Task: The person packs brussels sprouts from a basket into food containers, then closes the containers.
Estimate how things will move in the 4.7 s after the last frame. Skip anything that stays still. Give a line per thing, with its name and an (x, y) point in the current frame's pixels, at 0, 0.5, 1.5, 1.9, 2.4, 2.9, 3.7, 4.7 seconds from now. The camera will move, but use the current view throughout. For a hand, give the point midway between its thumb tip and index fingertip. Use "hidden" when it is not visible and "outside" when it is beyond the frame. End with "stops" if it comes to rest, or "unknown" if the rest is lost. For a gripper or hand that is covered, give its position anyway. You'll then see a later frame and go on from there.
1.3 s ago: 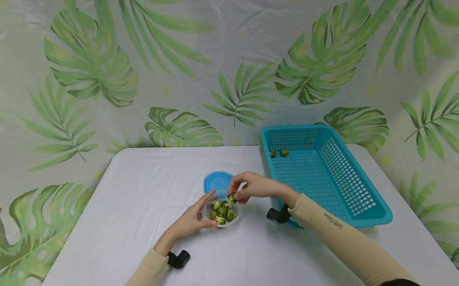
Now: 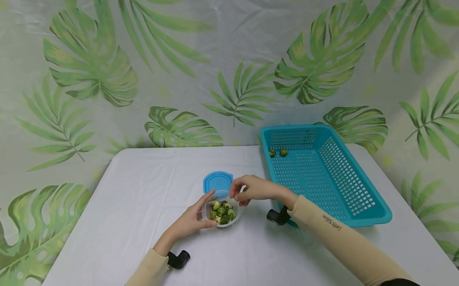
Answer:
right hand: (236, 198) (246, 178) (267, 155) (276, 148) (285, 146) (288, 149) stops

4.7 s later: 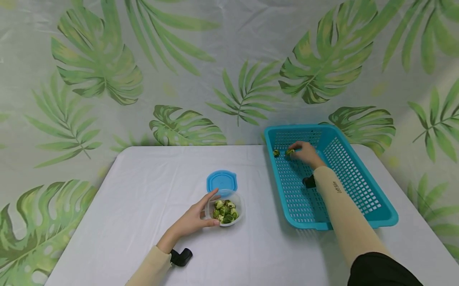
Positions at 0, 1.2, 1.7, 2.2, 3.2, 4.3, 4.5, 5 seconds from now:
brussels sprout: (290, 153) (293, 145) (288, 147) (278, 151) (254, 163) (234, 183) (234, 188) (235, 200)
right hand: (292, 151) (295, 143) (289, 144) (280, 148) (256, 162) (235, 181) (235, 186) (236, 199)

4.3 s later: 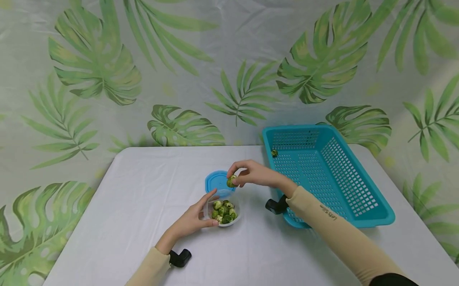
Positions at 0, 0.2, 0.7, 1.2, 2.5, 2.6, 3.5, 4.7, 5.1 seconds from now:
brussels sprout: (232, 181) (232, 187) (233, 198) (232, 202) stops
right hand: (233, 179) (233, 185) (233, 197) (233, 202) (249, 167) (251, 165) (274, 144) (279, 153) (278, 153)

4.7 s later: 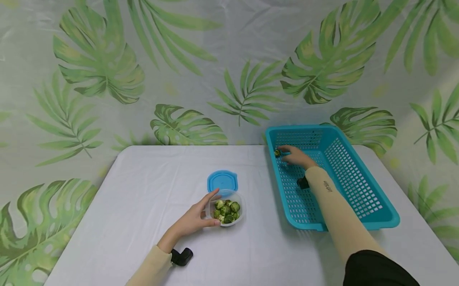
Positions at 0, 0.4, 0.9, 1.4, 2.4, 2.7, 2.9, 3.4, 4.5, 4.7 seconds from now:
brussels sprout: (278, 153) (277, 153) (277, 153) (277, 154) (284, 146) (283, 145) (283, 146) (281, 151) (255, 166) (247, 170)
right hand: (282, 154) (280, 154) (279, 154) (279, 155) (287, 144) (287, 143) (287, 144) (285, 149) (258, 164) (252, 169)

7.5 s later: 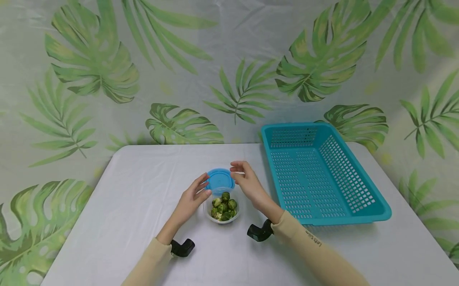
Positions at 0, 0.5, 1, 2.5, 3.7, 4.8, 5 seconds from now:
blue plastic lid: (219, 181) (219, 181) (219, 181) (223, 173) (223, 195) (222, 204) (222, 203)
left hand: (212, 181) (209, 177) (210, 176) (214, 169) (213, 191) (215, 201) (217, 200)
right hand: (234, 168) (235, 172) (238, 172) (242, 167) (239, 186) (238, 193) (238, 193)

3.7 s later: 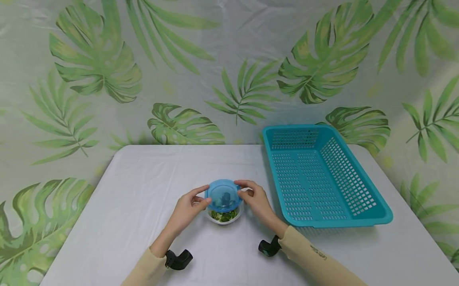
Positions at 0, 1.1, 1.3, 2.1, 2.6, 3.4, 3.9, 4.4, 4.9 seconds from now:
blue plastic lid: (223, 195) (223, 204) stops
left hand: (214, 192) (216, 201) (217, 201) (218, 200) (217, 199) (215, 197) (215, 197) (219, 201) (219, 202)
right hand: (239, 186) (239, 194) (238, 193) (238, 196) stops

